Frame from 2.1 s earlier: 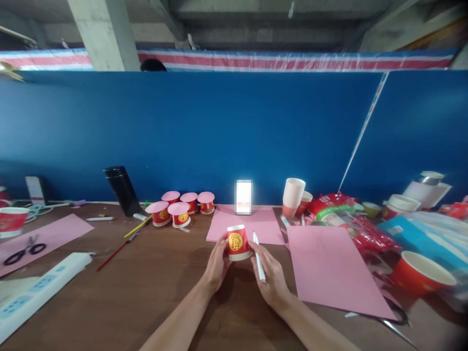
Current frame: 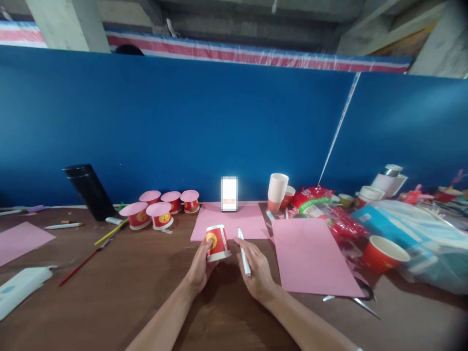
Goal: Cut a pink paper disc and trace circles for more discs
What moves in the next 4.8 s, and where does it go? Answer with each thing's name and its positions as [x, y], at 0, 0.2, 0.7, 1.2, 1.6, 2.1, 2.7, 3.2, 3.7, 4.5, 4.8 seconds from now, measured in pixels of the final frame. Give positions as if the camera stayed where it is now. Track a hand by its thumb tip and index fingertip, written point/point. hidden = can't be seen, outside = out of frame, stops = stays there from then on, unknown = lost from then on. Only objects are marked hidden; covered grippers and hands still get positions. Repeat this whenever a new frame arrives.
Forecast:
white marker pen: [244, 252] [251, 254] [249, 259] [246, 263] stops
right hand: [242, 256]/[234, 240] [247, 257]/[241, 240] [247, 261]/[239, 251] [243, 265]/[234, 258] [242, 265]/[234, 257] [242, 265]/[234, 257] [241, 265]/[233, 257] [242, 264]/[233, 259] [242, 266]/[235, 264] [244, 263]/[236, 258] [243, 263]/[234, 259]

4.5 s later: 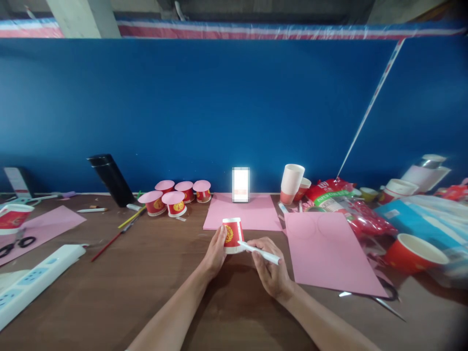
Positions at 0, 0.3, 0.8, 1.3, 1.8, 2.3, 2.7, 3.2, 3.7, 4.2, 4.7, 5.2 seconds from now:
right hand: [257, 252]/[248, 247] [256, 253]/[247, 248] [256, 252]/[248, 249] [257, 251]/[250, 247] [259, 247]/[253, 244] [260, 245]/[254, 243] [261, 245]/[254, 243] [260, 244]/[255, 247] [260, 244]/[255, 251] [266, 245]/[258, 249] [261, 250]/[256, 251] [261, 250]/[254, 244]

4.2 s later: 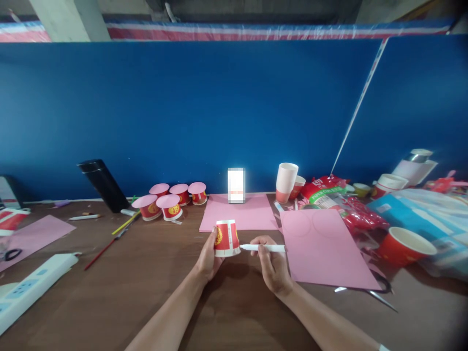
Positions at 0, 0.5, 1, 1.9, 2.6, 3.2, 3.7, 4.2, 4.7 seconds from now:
white marker pen: [263, 248] [261, 251] [259, 248] [260, 246] [260, 245] [259, 247] [260, 250] [252, 253] [249, 254]
right hand: [261, 245]/[253, 249] [256, 250]/[252, 252] [256, 250]/[249, 244] [257, 248]/[250, 239] [256, 248]/[249, 241] [256, 248]/[249, 238] [257, 251]/[250, 247] [249, 254]/[244, 255] [247, 256]/[242, 255]

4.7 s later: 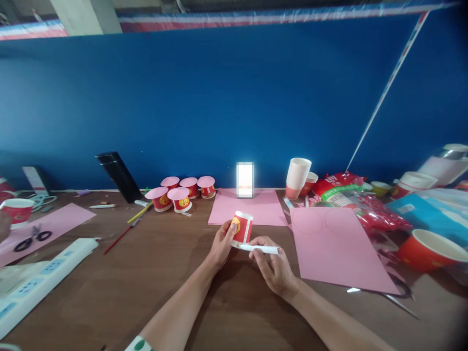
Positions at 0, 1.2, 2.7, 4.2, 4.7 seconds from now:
left hand: [235, 225]/[240, 224] [230, 222]/[233, 222] [224, 219]/[234, 220] [232, 222]/[236, 224] [231, 222]/[237, 223]

